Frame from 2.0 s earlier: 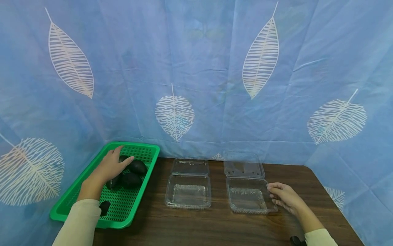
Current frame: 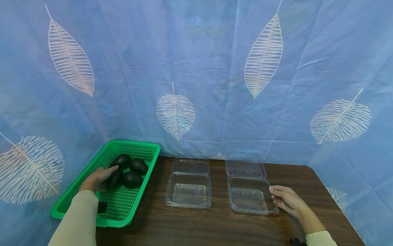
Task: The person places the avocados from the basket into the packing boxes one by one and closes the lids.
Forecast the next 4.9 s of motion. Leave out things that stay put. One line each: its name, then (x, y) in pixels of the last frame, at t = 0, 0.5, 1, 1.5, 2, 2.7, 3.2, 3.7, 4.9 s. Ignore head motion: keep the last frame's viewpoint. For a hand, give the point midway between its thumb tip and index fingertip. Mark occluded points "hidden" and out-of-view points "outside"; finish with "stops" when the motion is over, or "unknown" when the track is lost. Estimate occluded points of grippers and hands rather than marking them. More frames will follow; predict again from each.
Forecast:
dark avocado: (114, 178) (113, 180) (113, 180) (111, 180) (113, 175) (114, 167) (122, 159) (133, 155) (175, 153)
left hand: (115, 167) (119, 172) (121, 174) (117, 172) (120, 169) (119, 160) (129, 157) (139, 150) (180, 146)

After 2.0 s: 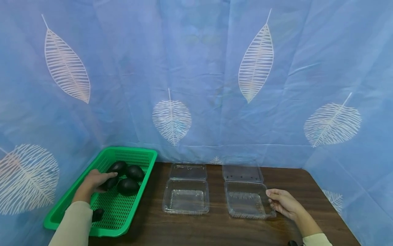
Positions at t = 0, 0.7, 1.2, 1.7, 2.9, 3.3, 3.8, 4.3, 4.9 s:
dark avocado: (109, 182) (110, 173) (119, 165) (130, 161) (172, 158) (188, 160) (214, 169) (231, 177) (245, 187)
left hand: (117, 175) (116, 167) (126, 163) (135, 156) (177, 151) (194, 154) (220, 163) (237, 171) (251, 184)

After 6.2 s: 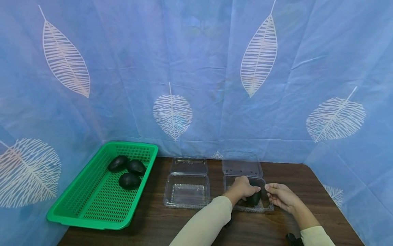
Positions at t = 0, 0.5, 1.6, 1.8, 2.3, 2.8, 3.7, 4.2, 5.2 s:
left hand: (260, 190) (260, 190) (249, 178) (243, 170) (222, 155) (195, 147) (144, 147) (136, 162) (138, 176)

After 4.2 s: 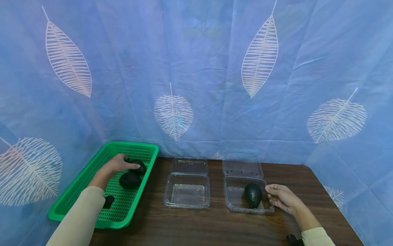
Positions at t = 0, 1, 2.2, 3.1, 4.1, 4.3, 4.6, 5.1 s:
dark avocado: (130, 180) (129, 181) (126, 177) (136, 158) (161, 152) (167, 152) (176, 154) (190, 163)
left hand: (137, 162) (139, 176) (135, 174) (141, 158) (166, 152) (172, 153) (181, 155) (196, 160)

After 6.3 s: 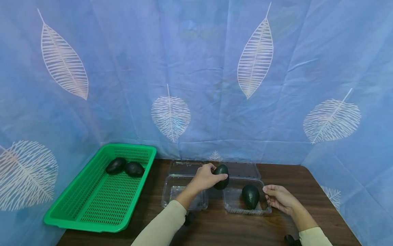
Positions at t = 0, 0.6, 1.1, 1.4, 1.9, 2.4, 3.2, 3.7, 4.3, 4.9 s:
dark avocado: (220, 176) (233, 184) (238, 190) (237, 196) stops
left hand: (227, 175) (239, 181) (245, 189) (246, 190) (247, 194) (247, 191) (234, 162) (230, 163) (225, 165) (229, 165)

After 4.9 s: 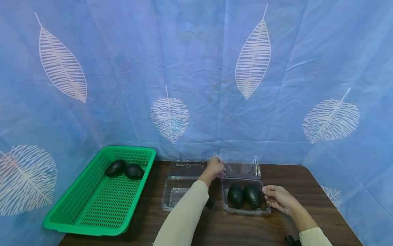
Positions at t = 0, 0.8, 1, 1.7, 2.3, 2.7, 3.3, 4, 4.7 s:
clear plastic clamshell box: (243, 187) (244, 185) (244, 186) (245, 191) (247, 195) stops
left hand: (228, 166) (231, 158) (232, 160) (234, 174) (234, 190) (234, 196) (228, 192) (227, 196) (229, 198)
right hand: (266, 191) (266, 190) (266, 191) (268, 190) (273, 194) (274, 200) (271, 205) stops

